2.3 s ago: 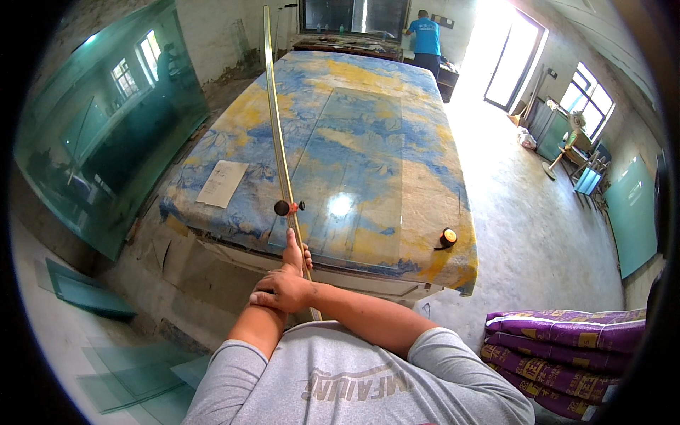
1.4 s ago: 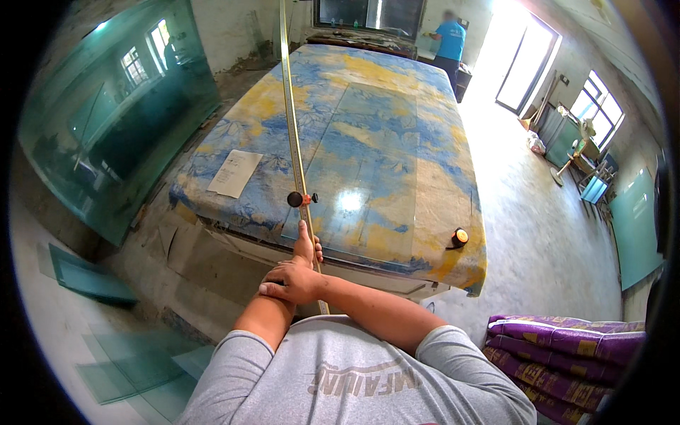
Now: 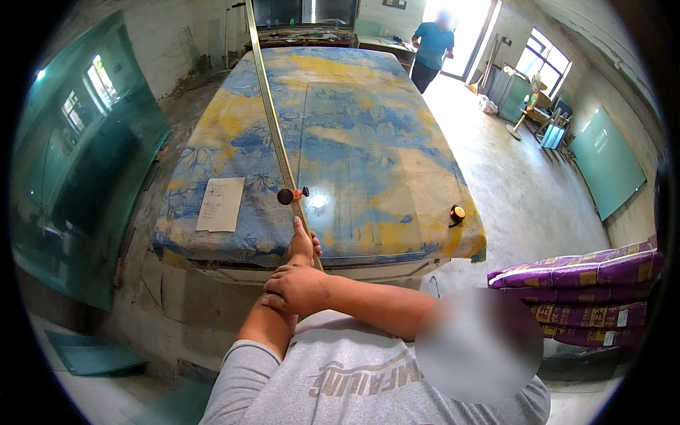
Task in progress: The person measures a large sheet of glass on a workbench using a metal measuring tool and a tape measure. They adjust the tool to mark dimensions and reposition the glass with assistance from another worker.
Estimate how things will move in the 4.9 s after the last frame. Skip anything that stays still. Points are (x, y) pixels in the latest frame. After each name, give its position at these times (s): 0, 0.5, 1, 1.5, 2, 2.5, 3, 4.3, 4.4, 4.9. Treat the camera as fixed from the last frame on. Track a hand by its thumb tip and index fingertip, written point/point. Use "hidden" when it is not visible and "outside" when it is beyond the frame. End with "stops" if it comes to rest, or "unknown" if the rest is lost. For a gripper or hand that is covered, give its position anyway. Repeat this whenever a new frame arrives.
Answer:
gold T-square glass cutter with orange head: (284, 170) (263, 181) (237, 196) (217, 231) (210, 229) (211, 226) (211, 228) (246, 221) (247, 221) (250, 216)
orange and black tape measure: (457, 215) (457, 215) (457, 210) (451, 207) (359, 241) (306, 274) (466, 260) (450, 274) stops
left hand: (294, 219)/(312, 236) (279, 228)/(301, 242) (271, 249)/(298, 254) (267, 279)/(295, 277) (255, 276)/(286, 275) (253, 278)/(282, 282) (251, 279)/(281, 282) (279, 270)/(309, 273) stops
right hand: (270, 302)/(276, 293) (421, 261)/(429, 268) (449, 221)/(453, 220) (443, 211)/(451, 206) (353, 253)/(347, 240) (312, 287)/(304, 265) (462, 264)/(460, 263) (451, 268)/(450, 267) (451, 268)/(450, 268) (453, 258)/(453, 261)

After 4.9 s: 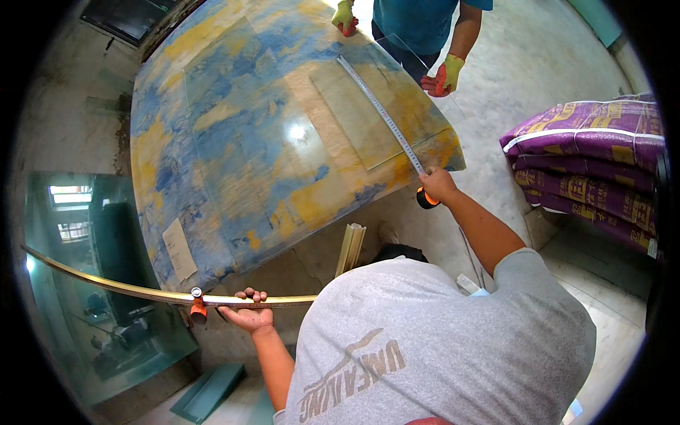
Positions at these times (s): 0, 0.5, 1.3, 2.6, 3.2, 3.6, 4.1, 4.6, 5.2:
gold T-square glass cutter with orange head: (170, 297) (179, 305) (221, 329) (216, 342) (216, 342) (219, 345) (215, 350) (214, 351) (216, 346)
orange and black tape measure: (427, 198) (449, 179) (426, 126) (454, 111) (447, 114) (445, 113) (442, 113) (444, 115) (410, 153)
left hand: (218, 308)/(242, 296) (225, 313)/(246, 302) (284, 324)/(306, 301) (266, 339)/(285, 316) (269, 335)/(286, 313) (269, 339)/(285, 316) (264, 343)/(281, 320) (265, 344)/(281, 319) (268, 337)/(284, 315)
right hand: (424, 175)/(428, 176) (441, 154)/(442, 154) (403, 128)/(404, 128) (439, 114)/(451, 114) (432, 110)/(439, 111) (433, 114)/(447, 115) (428, 115)/(435, 116) (431, 116)/(438, 116) (393, 141)/(398, 146)

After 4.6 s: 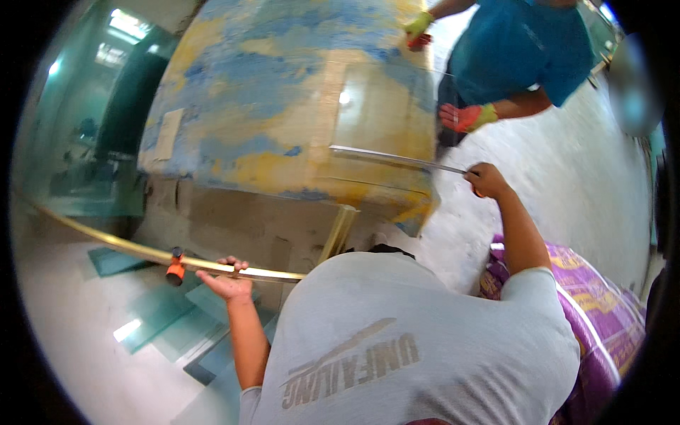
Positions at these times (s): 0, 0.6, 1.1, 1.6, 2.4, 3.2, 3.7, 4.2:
gold T-square glass cutter with orange head: (151, 255) (156, 251) (156, 252) (172, 278) (216, 314) (178, 303) (177, 286) (191, 283)
orange and black tape measure: (477, 186) (431, 193) (397, 196) (339, 170) (217, 115) (235, 147) stops
left hand: (197, 274)/(222, 262) (203, 269)/(226, 260) (201, 271)/(223, 261) (215, 276)/(229, 262) (246, 299)/(250, 283) (215, 310)/(230, 302) (210, 297)/(228, 294) (220, 295)/(235, 293)
right hand: (466, 177)/(472, 181) (417, 177)/(418, 182) (378, 186)/(377, 179) (332, 162)/(324, 158) (226, 113)/(224, 97) (183, 298)/(206, 291) (189, 287)/(193, 278) (215, 289)/(217, 281)

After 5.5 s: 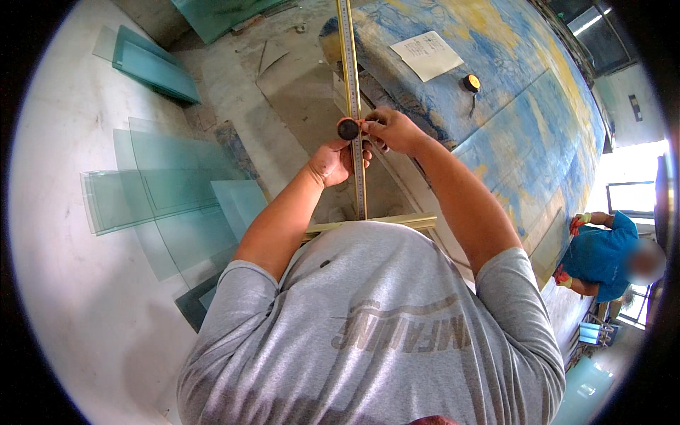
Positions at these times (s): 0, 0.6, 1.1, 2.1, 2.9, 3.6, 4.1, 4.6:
gold T-square glass cutter with orange head: (352, 90) (353, 86) (360, 84) (523, 167) (556, 167) (548, 168) (518, 123) (510, 118)
left hand: (350, 134)/(365, 135) (351, 132)/(366, 137) (356, 132)/(370, 137) (454, 214)/(449, 217) (467, 221)/(464, 220) (468, 225)/(465, 226) (450, 177)/(444, 180) (452, 169)/(448, 173)
right hand: (365, 125)/(369, 130) (367, 108)/(374, 129) (372, 118)/(377, 121) (529, 139)/(524, 151) (575, 140)/(571, 145) (561, 144)/(558, 150) (523, 107)/(522, 120) (512, 109)/(511, 123)

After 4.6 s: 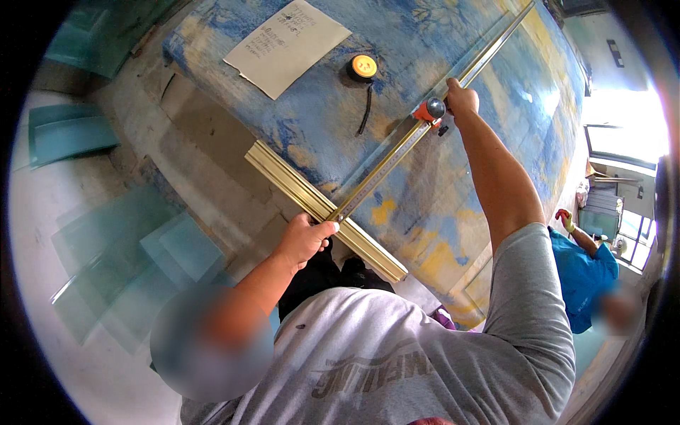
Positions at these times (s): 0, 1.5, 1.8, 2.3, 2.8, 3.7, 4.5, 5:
gold T-square glass cutter with orange head: (441, 106) (453, 128) (463, 131) (500, 225) (511, 374) (464, 421) (446, 394) (410, 407)
small rectangular clear glass piece: hidden hidden hidden hidden (309, 109) (236, 158) (163, 15) outside
left hand: (335, 225)/(333, 227) (342, 239)/(333, 247) (341, 238)/(334, 243) (283, 264)/(287, 256) (274, 130)/(274, 138) (193, 193)/(195, 196) (107, 30)/(105, 42) outside
right hand: (449, 80)/(450, 99) (467, 90)/(464, 100) (476, 88)/(478, 102) (559, 160)/(547, 164) (598, 357)/(589, 350) outside outside unknown

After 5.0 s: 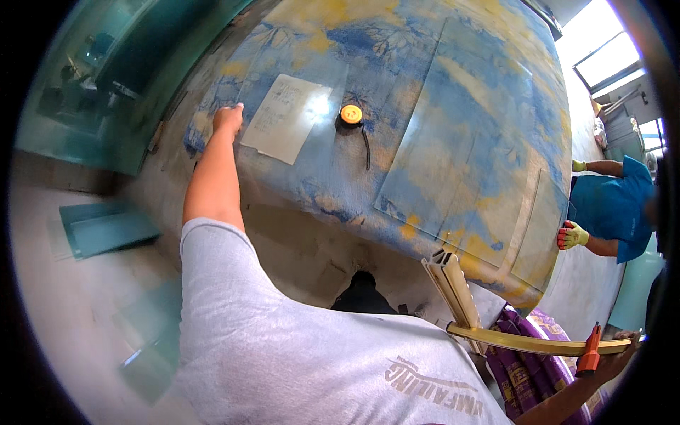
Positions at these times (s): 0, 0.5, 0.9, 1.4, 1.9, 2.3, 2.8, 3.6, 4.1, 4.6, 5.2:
gold T-square glass cutter with orange head: (568, 348) (591, 354) (597, 353) (600, 363) (590, 369) (584, 372) (585, 360) (580, 364) (570, 359) (580, 348) (579, 362)
large clear glass sheet: (467, 138) (467, 138) (467, 138) (467, 138) (467, 138) (467, 138) (468, 148) (477, 129) (464, 130) (375, 88) (411, 94)
small rectangular clear glass piece: (289, 112) (304, 117) stops
left hand: (241, 104)/(237, 113) (310, 164)/(306, 175) (458, 293)/(456, 289) (527, 293)/(522, 293) (537, 283)/(533, 288) (483, 244)/(479, 242) (465, 207)/(447, 215) (448, 206)/(447, 215) (437, 196)/(441, 205) (307, 152)/(305, 162) (286, 130)/(277, 141)

